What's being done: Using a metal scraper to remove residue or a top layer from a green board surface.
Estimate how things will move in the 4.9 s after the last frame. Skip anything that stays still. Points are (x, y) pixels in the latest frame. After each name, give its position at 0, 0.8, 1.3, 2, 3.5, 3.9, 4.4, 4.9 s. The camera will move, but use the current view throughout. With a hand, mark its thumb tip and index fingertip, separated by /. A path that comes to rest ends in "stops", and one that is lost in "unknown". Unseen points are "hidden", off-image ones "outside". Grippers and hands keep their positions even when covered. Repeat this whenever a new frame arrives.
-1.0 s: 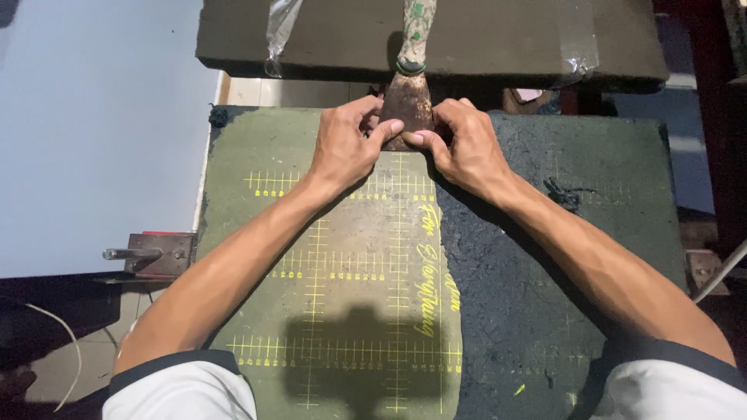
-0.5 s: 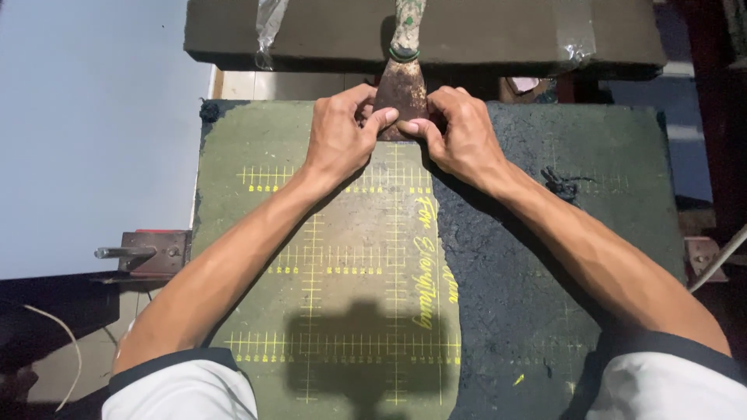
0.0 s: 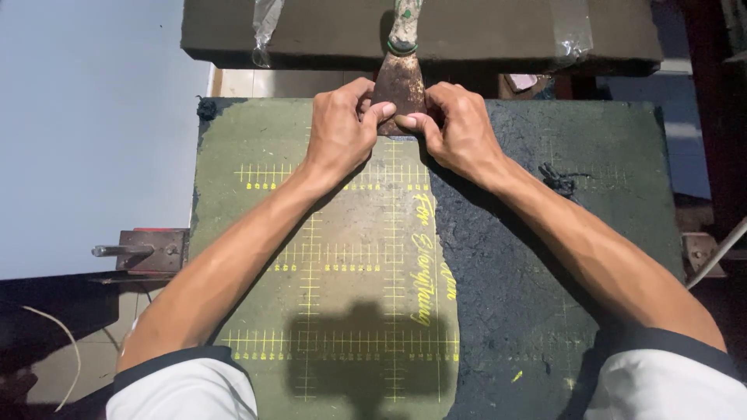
rusty metal scraper with green-and-white handle: (400, 63) (404, 62) (404, 62) (405, 63) (404, 55) (403, 53) (411, 51) (405, 62)
left hand: (388, 107)/(382, 103) (389, 104)/(385, 100) (394, 111)/(387, 108) (395, 111)/(384, 107) (398, 100)/(382, 100) (397, 97)/(381, 98) (400, 98)/(385, 93) (395, 111)/(380, 108)
right hand: (408, 116)/(429, 116) (404, 117)/(424, 119) (409, 119)/(426, 121) (411, 120)/(434, 116) (419, 104)/(437, 109) (421, 102)/(436, 107) (416, 103)/(434, 106) (412, 118)/(434, 116)

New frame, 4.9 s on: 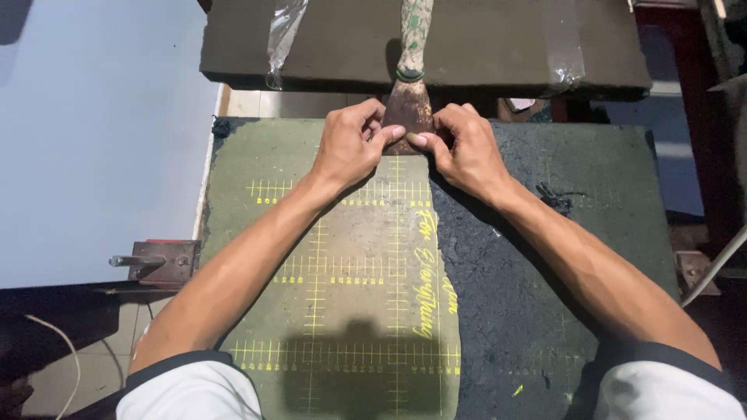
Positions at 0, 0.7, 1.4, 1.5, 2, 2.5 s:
right hand: (415, 139)/(436, 137) (418, 127)/(440, 134) stops

